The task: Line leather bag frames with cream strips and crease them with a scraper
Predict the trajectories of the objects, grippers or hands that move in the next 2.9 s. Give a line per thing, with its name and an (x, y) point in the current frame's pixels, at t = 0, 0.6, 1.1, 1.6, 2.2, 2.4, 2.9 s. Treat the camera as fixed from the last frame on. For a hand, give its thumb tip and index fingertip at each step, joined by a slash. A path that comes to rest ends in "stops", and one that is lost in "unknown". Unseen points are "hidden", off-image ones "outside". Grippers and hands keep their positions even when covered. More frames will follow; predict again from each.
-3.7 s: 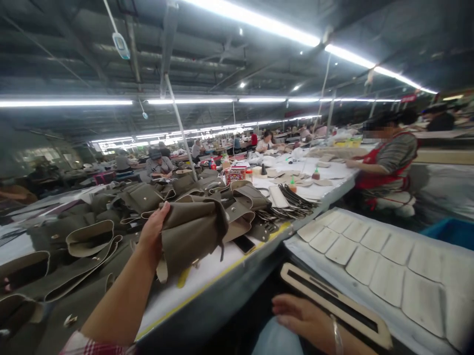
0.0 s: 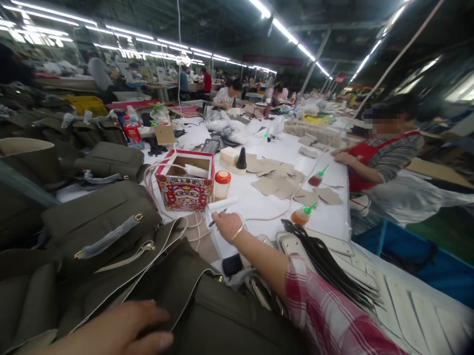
dark pen: (218, 218) (232, 209) (232, 217) (232, 224) stops
metal-framed eyeglasses: (225, 218) (214, 215) (155, 241) (153, 247) (155, 248) (156, 249) (159, 247)
right hand: (220, 219)/(217, 216) (227, 216)/(226, 214) (226, 211)/(225, 216) (226, 221)/(222, 221) (226, 223)/(224, 227) stops

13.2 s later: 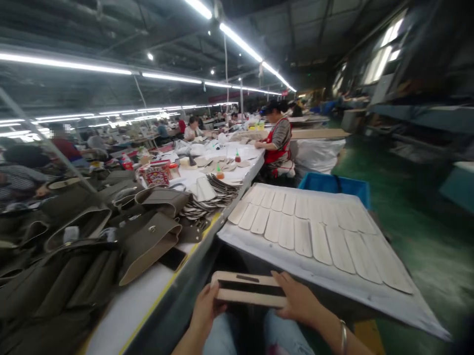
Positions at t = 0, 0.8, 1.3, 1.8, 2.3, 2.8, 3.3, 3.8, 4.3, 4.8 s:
white board with rows of cream strips: (307, 229) (298, 224) (306, 231) (304, 235) (303, 232) (302, 231) (304, 230) (312, 236) (323, 248) (323, 248)
olive leather panel with cream strip: (238, 212) (238, 212) (238, 212) (243, 218) (245, 216) (247, 211) (255, 200) (260, 188) (267, 208) (260, 251)
left hand: (220, 282)/(220, 284) (229, 230)/(229, 231) (231, 249)/(228, 246) (237, 230)/(234, 231) (242, 224)/(241, 227) (242, 219)/(243, 220) (248, 208)/(249, 207) (250, 193)/(253, 190) (275, 257)/(271, 257) (227, 289)/(214, 258)
right hand: (281, 314)/(273, 273) (348, 287)/(349, 292) unknown

